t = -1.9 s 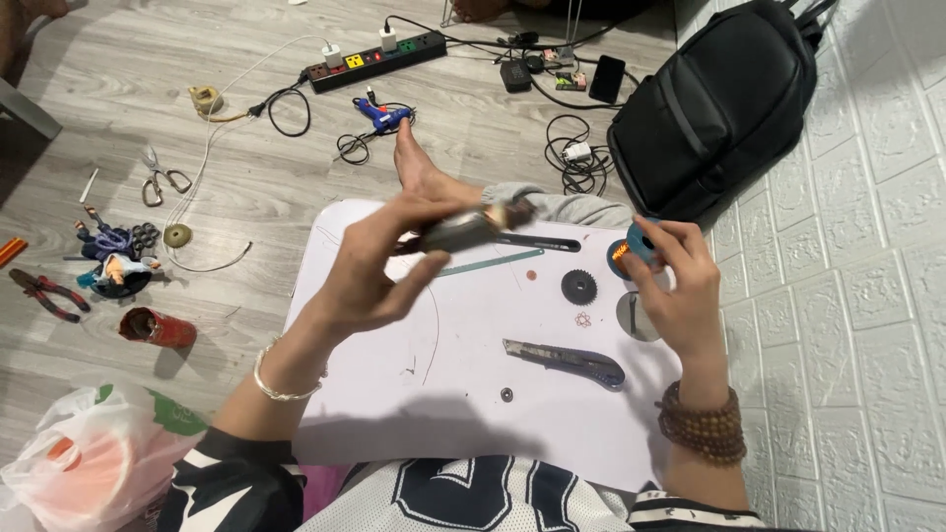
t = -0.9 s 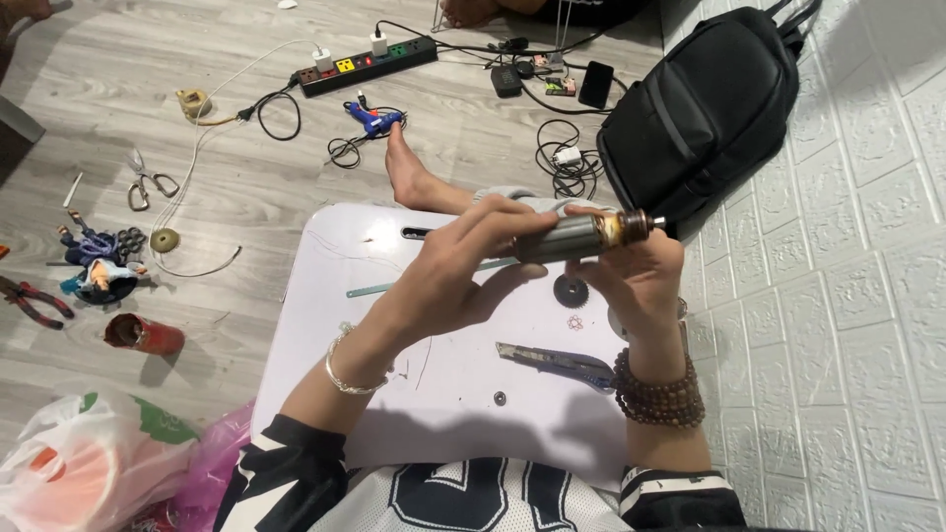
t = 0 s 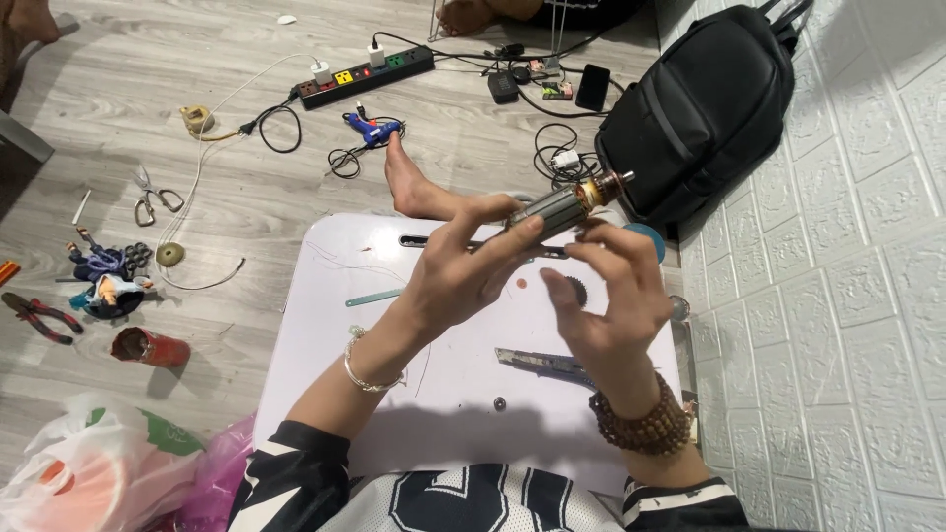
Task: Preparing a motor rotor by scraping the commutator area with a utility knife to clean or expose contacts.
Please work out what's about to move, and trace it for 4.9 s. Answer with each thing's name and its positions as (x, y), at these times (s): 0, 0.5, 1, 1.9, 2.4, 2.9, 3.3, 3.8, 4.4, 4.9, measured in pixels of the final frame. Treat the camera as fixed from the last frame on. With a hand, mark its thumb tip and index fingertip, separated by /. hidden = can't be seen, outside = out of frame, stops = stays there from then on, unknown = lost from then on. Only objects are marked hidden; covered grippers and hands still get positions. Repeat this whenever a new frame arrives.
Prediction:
motor rotor with copper windings: (562, 208) (574, 221) (577, 225) (555, 213) (552, 199) (565, 205) (563, 204) (562, 205) (534, 216) (531, 206)
left hand: (529, 245)/(546, 223) (531, 246)/(558, 245) (535, 254)/(554, 242) (518, 250)/(508, 205) (523, 235)/(511, 199) (537, 243)/(531, 211) (538, 237)/(527, 203) (530, 239)/(517, 204) (534, 256)/(546, 191) (529, 242)/(535, 173)
right hand: (542, 264)/(568, 242) (555, 250)/(557, 258) (562, 263)/(561, 271) (575, 245)/(577, 237) (532, 261)/(532, 232) (545, 253)/(549, 244) (554, 246)/(548, 246) (555, 244)/(548, 245) (549, 251)/(549, 256) (544, 249)/(545, 256)

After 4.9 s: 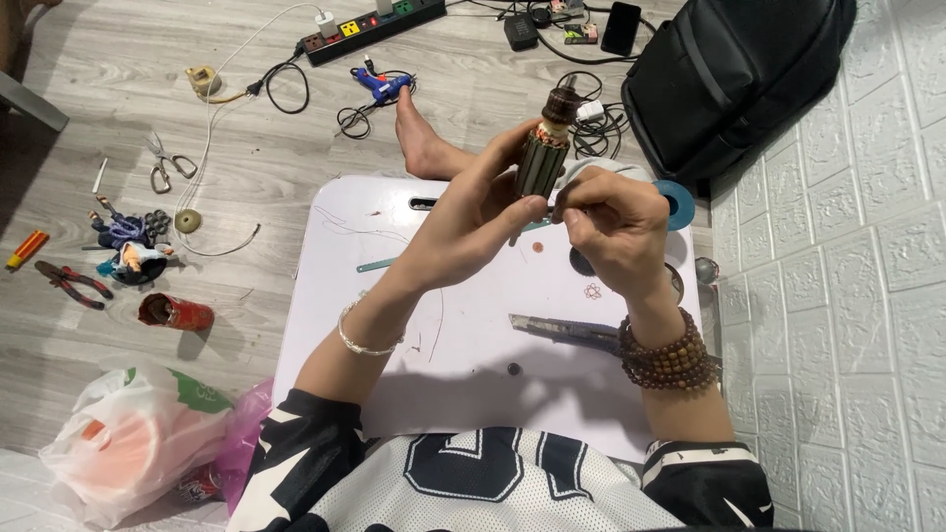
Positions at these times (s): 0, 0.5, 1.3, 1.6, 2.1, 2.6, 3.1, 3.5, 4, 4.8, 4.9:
motor rotor with copper windings: (542, 160) (529, 176) (543, 171) (543, 170) (548, 171) (541, 180) (534, 185) (518, 176) (513, 166) (529, 165) (528, 164)
left hand: (540, 200)/(548, 121) (537, 215)/(528, 145) (529, 207)/(546, 140) (521, 201)/(550, 132) (526, 206)/(557, 130) (542, 215)/(550, 143) (540, 213)/(543, 148) (527, 203)/(523, 140) (520, 201)/(514, 135) (530, 202)/(532, 136) (525, 198)/(531, 135)
right hand: (558, 207)/(559, 215) (562, 200)/(559, 213) (571, 209)/(569, 215) (561, 216)/(561, 223) (567, 216)/(567, 228) (559, 220)/(565, 222) (558, 210)/(562, 217) (546, 213)/(547, 216) (549, 187)/(541, 177) (547, 194)/(544, 198) (548, 193)/(544, 198)

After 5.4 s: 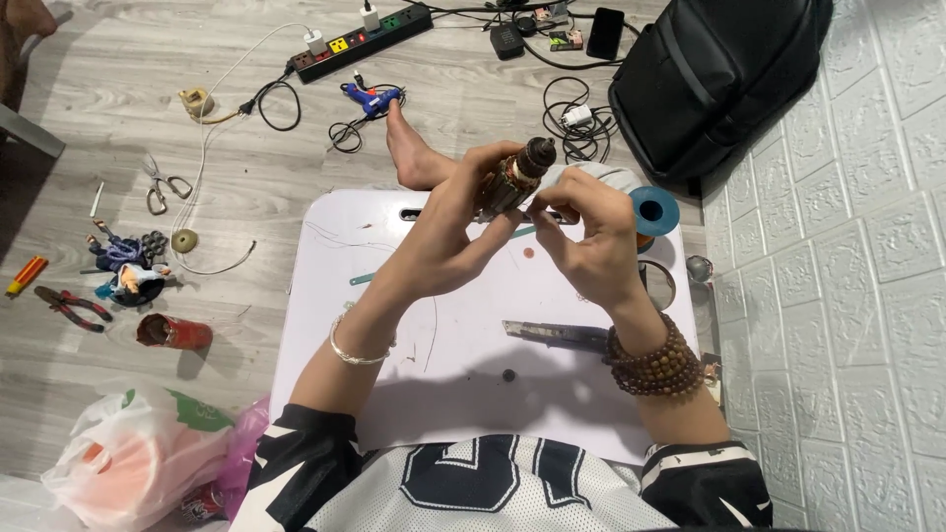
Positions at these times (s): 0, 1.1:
motor rotor with copper windings: (510, 182) (469, 210)
left hand: (512, 211)/(524, 151) (486, 232)/(482, 188)
right hand: (533, 209)/(529, 213) (511, 244)/(506, 246)

